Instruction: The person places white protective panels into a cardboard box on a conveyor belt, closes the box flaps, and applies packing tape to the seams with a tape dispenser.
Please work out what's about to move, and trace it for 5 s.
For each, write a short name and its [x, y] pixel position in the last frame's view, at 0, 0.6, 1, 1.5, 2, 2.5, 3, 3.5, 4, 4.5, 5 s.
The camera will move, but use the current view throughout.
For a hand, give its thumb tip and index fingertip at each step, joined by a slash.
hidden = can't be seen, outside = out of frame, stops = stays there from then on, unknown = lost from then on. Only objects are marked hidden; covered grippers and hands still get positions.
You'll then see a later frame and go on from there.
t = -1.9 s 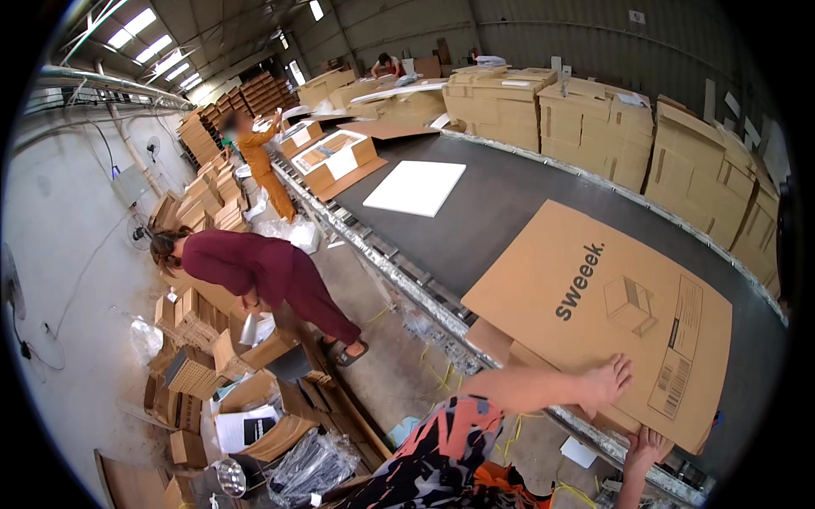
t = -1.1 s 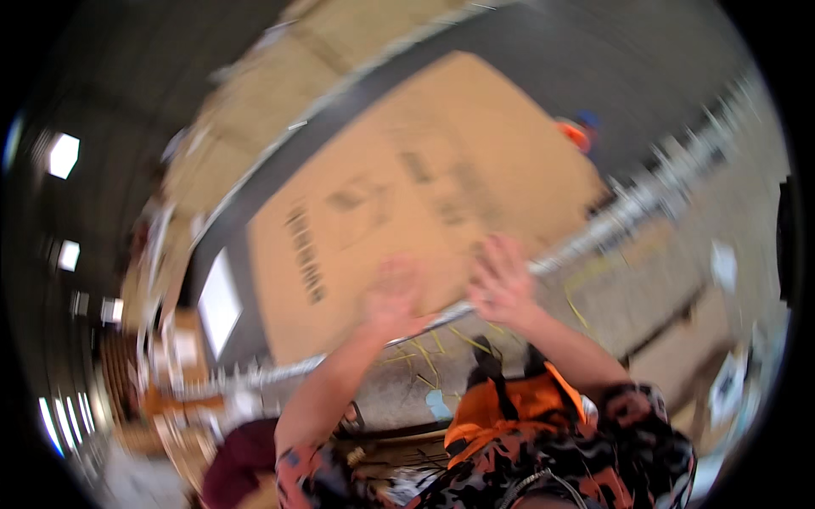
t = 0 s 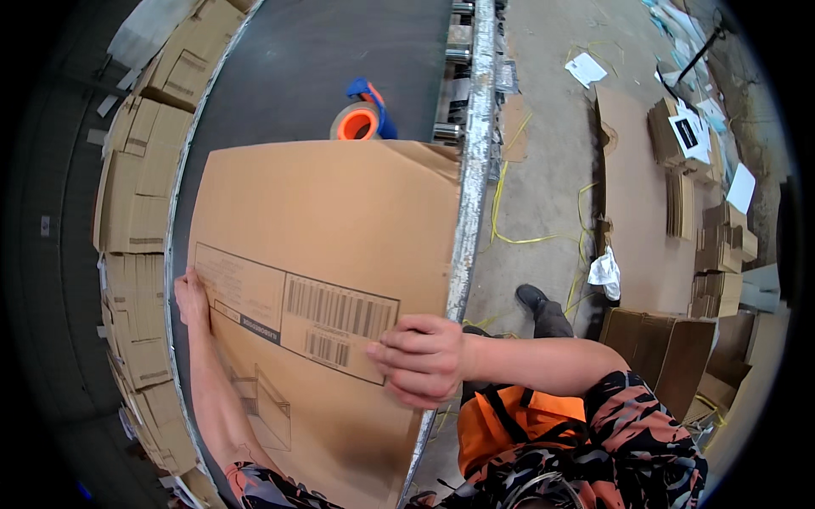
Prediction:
brown sweeek cardboard box: [318, 324] [297, 298] [290, 287] [286, 276] [287, 345] [304, 345] [294, 339] [293, 349] [283, 364] [282, 371] [282, 374]
blue and orange tape dispenser: [363, 117] [363, 117] [363, 117] [393, 114] [404, 197] [511, 258] [507, 284] [280, 187] [284, 177] [350, 340] [492, 355]
left hand: [187, 264]/[190, 277] [422, 404]/[364, 351] [428, 397]/[361, 360] [428, 373]/[368, 328] [432, 323]/[374, 274] [432, 317]/[382, 271] [428, 309]/[386, 262] [443, 313]/[392, 268] [428, 422]/[371, 409] [426, 413]/[374, 400] [427, 413]/[375, 402]
right hand: [398, 382]/[395, 361] [399, 372]/[381, 347] [396, 115]/[406, 111] [404, 113]/[401, 103] [424, 191]/[377, 159] [524, 258]/[510, 236] [522, 284]/[491, 265] [297, 188]/[270, 171] [296, 177]/[261, 152] [350, 347]/[337, 310] [542, 364]/[489, 334]

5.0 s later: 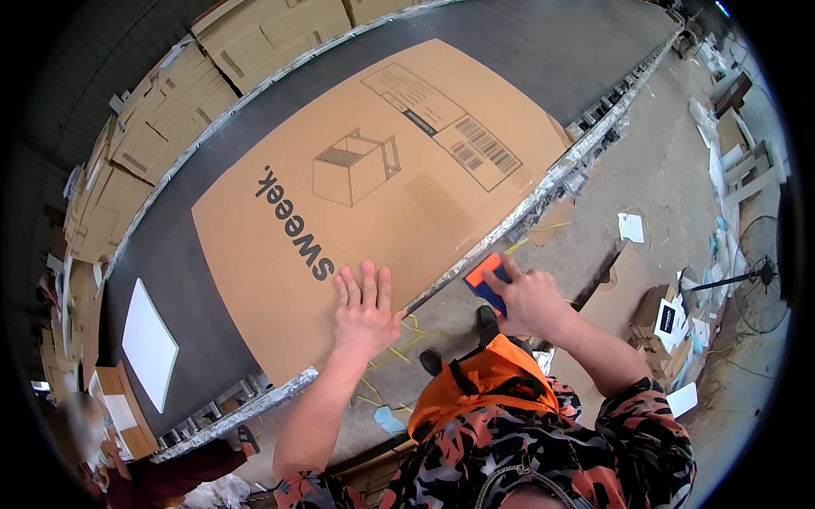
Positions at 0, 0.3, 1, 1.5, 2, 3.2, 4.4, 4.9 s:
brown sweeek cardboard box: [369, 191] [371, 192] [379, 198] [359, 195] [382, 195] [413, 173] [399, 166] [418, 156]
blue and orange tape dispenser: [489, 284] [482, 272] [497, 298] [331, 239] [414, 307] [498, 309] [494, 236] [535, 205]
left hand: [398, 315]/[383, 271] [402, 313]/[386, 270] [366, 334]/[333, 299] [375, 325]/[347, 294] [378, 321]/[351, 291] [472, 314]/[465, 305] [346, 327]/[312, 359] [396, 288]/[366, 278]
right hand: [509, 316]/[492, 274] [497, 305]/[484, 262] [501, 324]/[502, 292] [331, 261]/[333, 245] [428, 356]/[422, 315] [552, 297]/[531, 301] [537, 241]/[510, 230] [589, 192]/[580, 189]

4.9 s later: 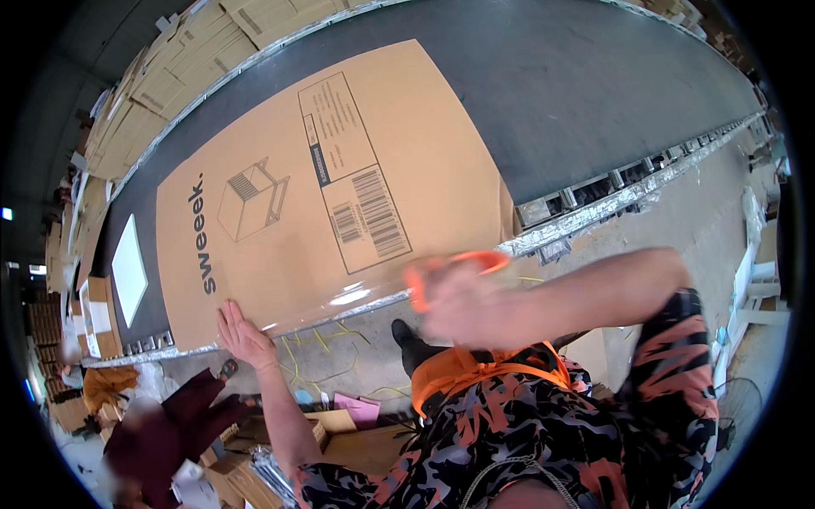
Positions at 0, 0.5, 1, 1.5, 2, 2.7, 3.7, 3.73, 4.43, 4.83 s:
brown sweeek cardboard box: [318, 197] [312, 201] [310, 202] [329, 192] [327, 194] [363, 207] [408, 189] [408, 185] [420, 201] [427, 199]
blue and orange tape dispenser: [448, 277] [480, 263] [500, 254] [526, 241] [376, 169] stops
left hand: [246, 320]/[233, 302] [437, 273]/[405, 221] [278, 330]/[228, 288] [236, 300]/[210, 235] [373, 253]/[333, 230] [342, 272]/[313, 255] [332, 269]/[287, 256] [331, 269]/[286, 256] [413, 323]/[402, 275] [415, 298]/[412, 245]
right hand: [464, 316]/[455, 307] [484, 301]/[478, 285] [557, 313]/[560, 292] [506, 291]/[514, 223] [391, 120]/[398, 102] [482, 150]/[499, 148] [469, 289]/[469, 243] [468, 288]/[468, 241] [461, 267]/[458, 228] [476, 260]/[473, 233]

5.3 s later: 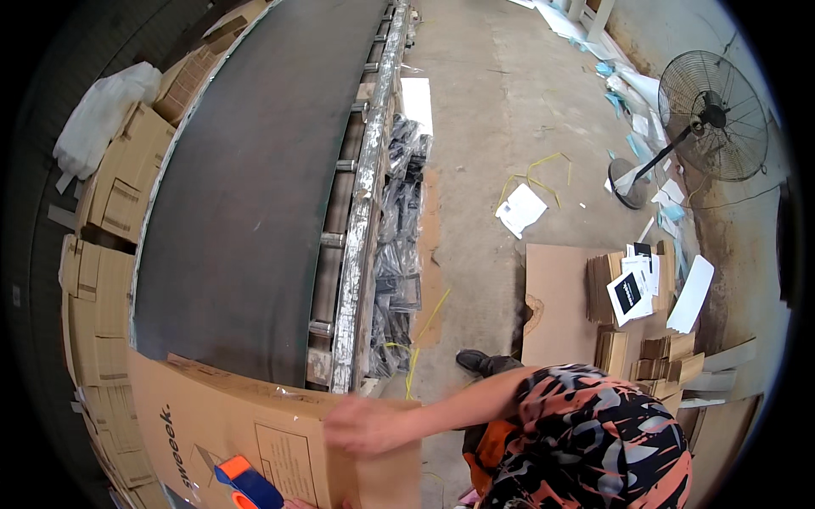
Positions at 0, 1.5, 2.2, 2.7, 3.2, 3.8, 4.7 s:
brown sweeek cardboard box: [267, 445] [230, 423] [226, 416] [232, 438] [231, 432] [226, 414] [233, 399]
blue and orange tape dispenser: [250, 489] [250, 489] [250, 489] [250, 489] [237, 458] [218, 362] [437, 277]
left hand: [344, 495]/[291, 500] [334, 450]/[285, 436] [332, 434]/[284, 418] [338, 433]/[290, 416] [345, 420]/[307, 404] [335, 409]/[282, 389] [337, 401]/[285, 379]
right hand: [350, 438]/[332, 420] [293, 372]/[293, 370] unknown

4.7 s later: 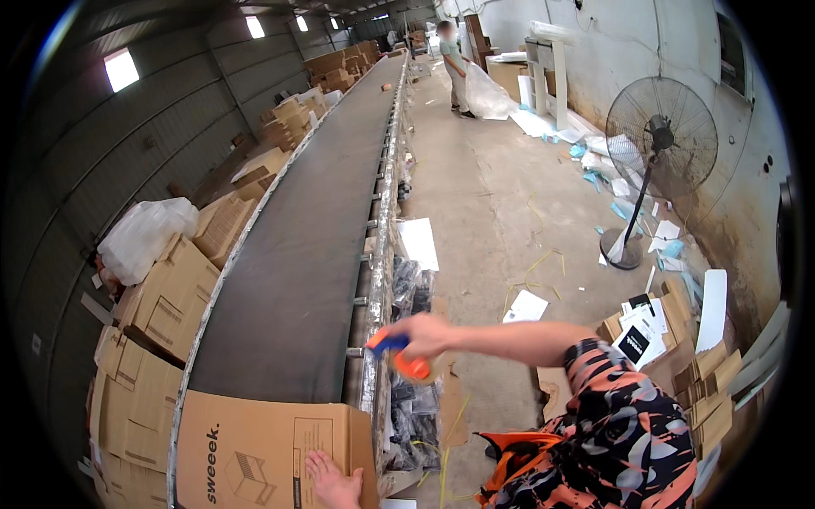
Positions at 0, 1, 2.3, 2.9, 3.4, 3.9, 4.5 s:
brown sweeek cardboard box: [274, 464] [271, 463] [272, 472] [276, 450] [273, 457] [269, 459] [279, 449]
blue and orange tape dispenser: [401, 352] [342, 400] [287, 413] [402, 411] [460, 419] [324, 503] [418, 500]
left hand: [362, 471]/[319, 454] [366, 468]/[320, 448] [365, 449]/[310, 433] [367, 451]/[357, 413] [365, 484]/[320, 459] [381, 507]/[324, 503] [381, 485]/[377, 460]
right hand: [408, 353]/[388, 336] [360, 407]/[337, 397] [298, 406]/[298, 394] [399, 440]/[391, 436] [469, 429]/[465, 424] [351, 468]/[324, 458] [428, 474]/[405, 472]

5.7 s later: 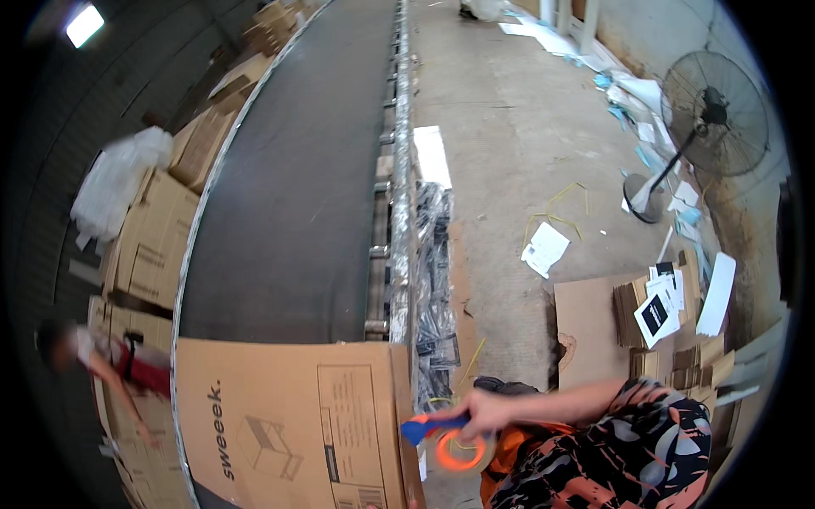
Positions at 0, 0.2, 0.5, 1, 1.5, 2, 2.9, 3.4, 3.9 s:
brown sweeek cardboard box: [293, 433] [287, 420] [289, 432] [300, 445] [312, 454] [307, 446] [314, 431] [329, 424] [315, 413]
blue and orange tape dispenser: [446, 439] [419, 451] [416, 448] [428, 507] outside outside [431, 507] outside [479, 484]
left hand: outside outside/[375, 503] [415, 396]/[416, 377] [416, 426]/[401, 412] [412, 488]/[406, 469] outside/[404, 484] [391, 502]/[402, 478] [403, 504]/[405, 482] [403, 503]/[402, 486]
right hand: [461, 437]/[428, 420] [430, 453]/[409, 424] [430, 448]/[406, 424] outside/[432, 481] outside outside [433, 504]/[421, 485] outside/[402, 502] [481, 495]/[472, 471]

